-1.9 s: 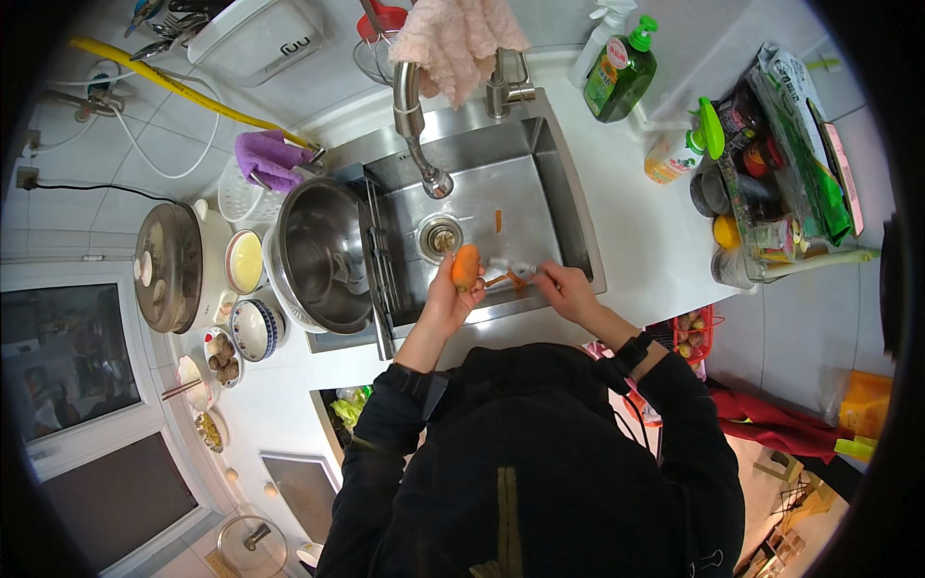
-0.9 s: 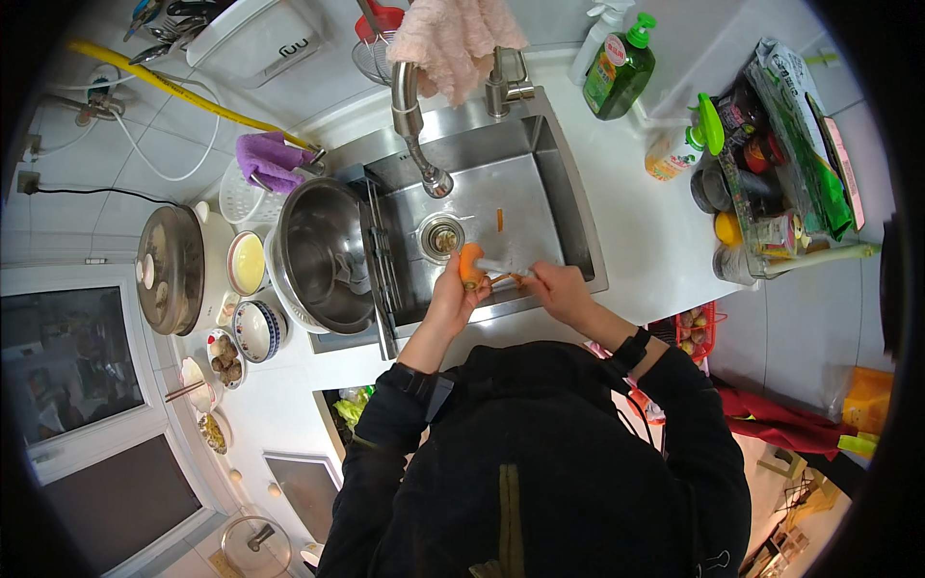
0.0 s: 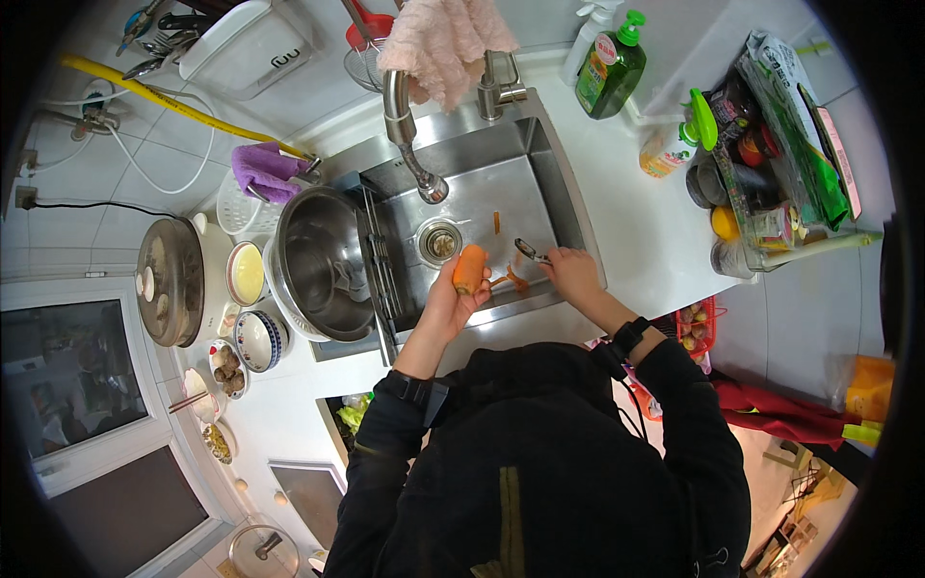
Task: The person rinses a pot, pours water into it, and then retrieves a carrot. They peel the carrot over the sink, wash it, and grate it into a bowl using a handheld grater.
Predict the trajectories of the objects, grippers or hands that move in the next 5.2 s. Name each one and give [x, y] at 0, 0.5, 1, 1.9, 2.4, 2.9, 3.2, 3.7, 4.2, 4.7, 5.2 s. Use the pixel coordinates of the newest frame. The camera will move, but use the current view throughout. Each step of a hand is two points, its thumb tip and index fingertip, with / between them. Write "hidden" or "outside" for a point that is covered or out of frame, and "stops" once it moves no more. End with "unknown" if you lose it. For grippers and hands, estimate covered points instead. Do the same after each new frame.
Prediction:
carrot piece: [468, 269] [471, 265] [471, 267] [448, 266] [468, 260] [463, 267] [465, 266] [465, 274] [473, 264] [479, 273] [483, 285]
metal vegetable peeler: [532, 253] [497, 281] [516, 247] [461, 263] [495, 277] [515, 249] [511, 262] [516, 239] [487, 269] [510, 234] [496, 271]
left hand: [455, 251]/[485, 257] [452, 252]/[482, 259] [452, 250]/[487, 259] [439, 253]/[467, 260] [448, 246]/[481, 254] [447, 244]/[478, 256] [447, 247]/[477, 256] [449, 253]/[481, 263] [459, 249]/[488, 255] [477, 264]/[488, 255] [501, 292]/[489, 272]
right hand: [538, 263]/[552, 259] [519, 295]/[522, 286] [529, 258]/[544, 264] [489, 269]/[504, 268] [514, 278]/[531, 277] [527, 261]/[543, 266] [527, 276]/[542, 277] [528, 248]/[545, 256] [508, 282]/[523, 280] [529, 246]/[545, 252] [518, 278]/[531, 277]

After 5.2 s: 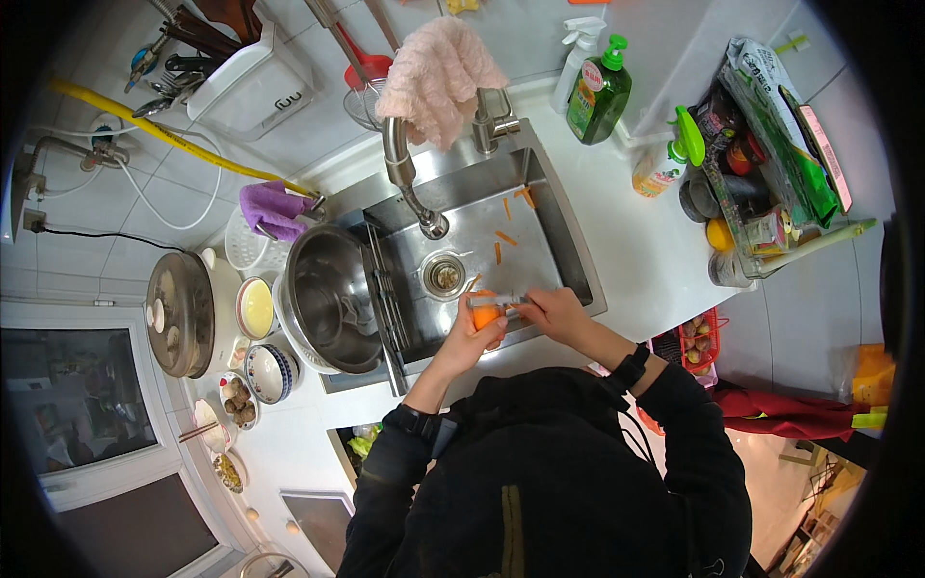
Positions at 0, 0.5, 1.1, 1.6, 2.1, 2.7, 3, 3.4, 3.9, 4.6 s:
carrot piece: [486, 315] [482, 311] [456, 304] [442, 308] [455, 292] [463, 271] [464, 271] [465, 268] [460, 279] [475, 271]
metal vegetable peeler: [499, 301] [512, 300] [537, 282] [536, 269] [533, 274] [511, 259] [507, 265] [506, 265] [523, 235] outside
left hand: [504, 321]/[491, 302] [496, 316]/[488, 295] [470, 310]/[463, 296] [455, 309]/[451, 300] [471, 298]/[465, 285] [487, 269]/[481, 262] [489, 270]/[486, 268] [489, 265]/[486, 266] [484, 283]/[478, 281] [486, 280]/[480, 263]
right hand: [520, 306]/[533, 304] [527, 305]/[539, 303] [544, 290]/[553, 287] [552, 285]/[556, 280] [549, 277]/[556, 278] [531, 268]/[521, 288] [527, 274]/[517, 295] [524, 275]/[514, 295] [538, 257]/[525, 263] outside

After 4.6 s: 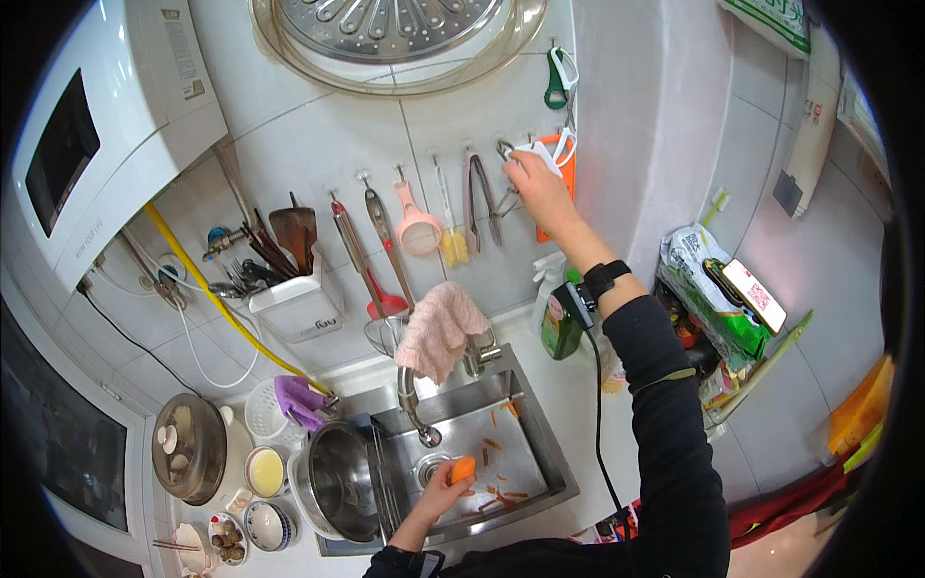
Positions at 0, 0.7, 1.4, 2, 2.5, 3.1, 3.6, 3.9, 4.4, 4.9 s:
carrot piece: [462, 470] [458, 466] [418, 501] [419, 506] [420, 506] [421, 503] [417, 517] [417, 519] [420, 521] [413, 529]
left hand: [472, 477]/[467, 463] [466, 473]/[463, 462] [426, 502]/[423, 498] [426, 507]/[424, 504] [428, 506]/[425, 502] [427, 503]/[425, 499] [424, 515]/[421, 514] [424, 517]/[421, 516] [427, 519]/[425, 518] [421, 527]/[418, 526]
right hand: [521, 184]/[511, 169] [520, 197]/[510, 185] [498, 438]/[496, 429] [492, 443]/[490, 434] [499, 430]/[499, 423] [495, 500]/[489, 496] [491, 504]/[479, 508] [505, 510]/[497, 515] [513, 507]/[499, 514] [515, 500]/[511, 500]

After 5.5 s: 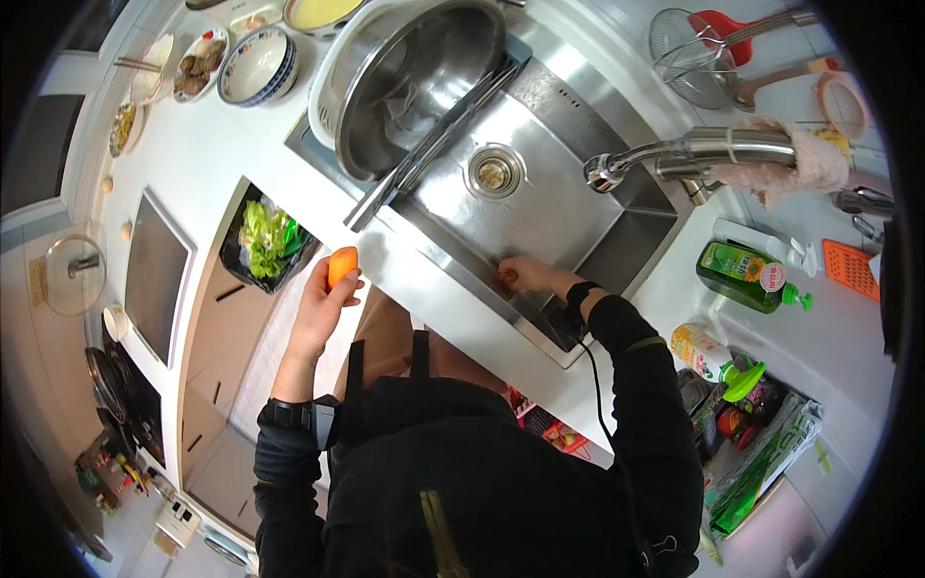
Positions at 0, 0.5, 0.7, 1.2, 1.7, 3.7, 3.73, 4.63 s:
carrot piece: [343, 266] [293, 255] [286, 257] [320, 267] [264, 266] [281, 263] [277, 263] [250, 230]
bunch of carrot peels: [507, 276] [527, 255] [524, 269] [504, 270] [424, 234] [260, 231] stops
left hand: [353, 273]/[352, 260] [300, 264]/[304, 249] [293, 264]/[296, 251] [326, 274]/[327, 262] [268, 272]/[273, 259] [289, 267]/[292, 257] [282, 268]/[286, 257] [252, 238]/[261, 228]
right hand: [510, 289]/[505, 281] [531, 271]/[530, 260] [526, 281]/[525, 274] [508, 286]/[505, 274] [442, 255]/[445, 238] [499, 278]/[500, 278] [495, 271]/[496, 271] [340, 208]/[307, 215]

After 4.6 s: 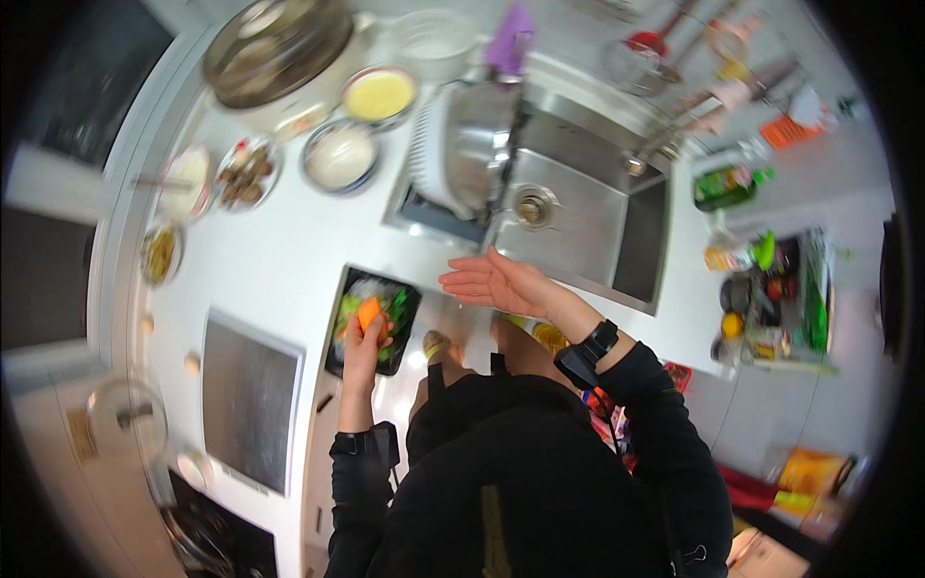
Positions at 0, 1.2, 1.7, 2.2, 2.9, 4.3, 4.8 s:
carrot piece: [369, 312] [550, 218] [555, 210] [566, 209] [572, 202] [578, 202] [631, 240]
left hand: [377, 316]/[377, 308] [565, 223]/[551, 215] [565, 215]/[556, 209] [577, 214]/[568, 208] [582, 208]/[573, 201] [587, 210]/[580, 204] [636, 252]/[632, 241]
right hand: [491, 243]/[451, 266] [592, 229]/[590, 211] [604, 232]/[592, 224] [710, 131]/[724, 119] [717, 110]/[714, 106] [688, 159]/[688, 141] [668, 283]/[674, 271]

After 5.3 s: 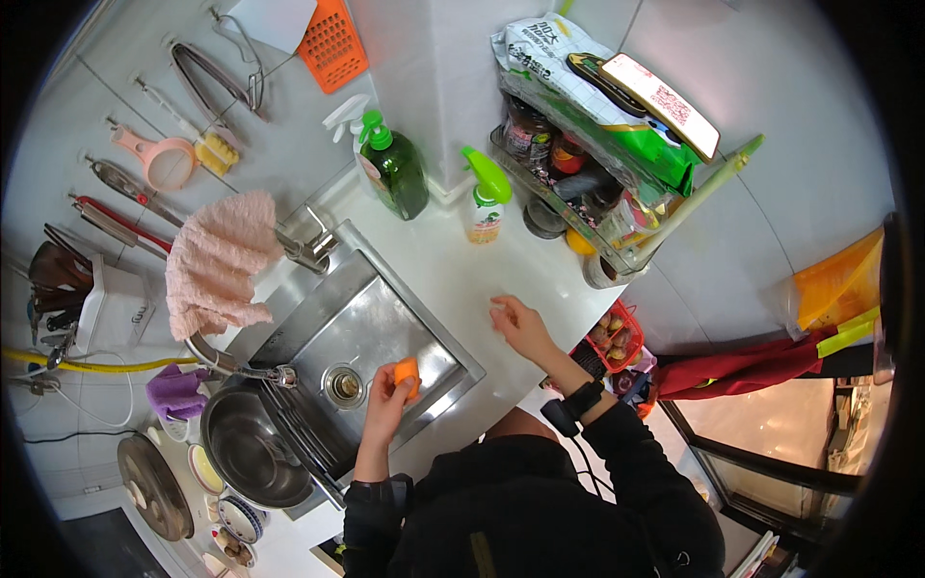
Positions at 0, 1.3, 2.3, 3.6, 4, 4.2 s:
carrot piece: [406, 376] [378, 398] [295, 291] [288, 30] [307, 7] [309, 2]
orange handheld grater: [331, 43] [331, 43] [331, 43] [317, 28] [297, 68] [298, 71]
left hand: [407, 378]/[404, 366] [386, 405]/[373, 388] [305, 306]/[291, 280] [294, 37]/[292, 24] [308, 16]/[300, 8] [312, 7]/[303, 0]
right hand: [493, 315]/[493, 301] [422, 345]/[417, 312] [337, 92]/[359, 61] [323, 30]/outside [318, 59]/[336, 35] [318, 59]/[331, 44]

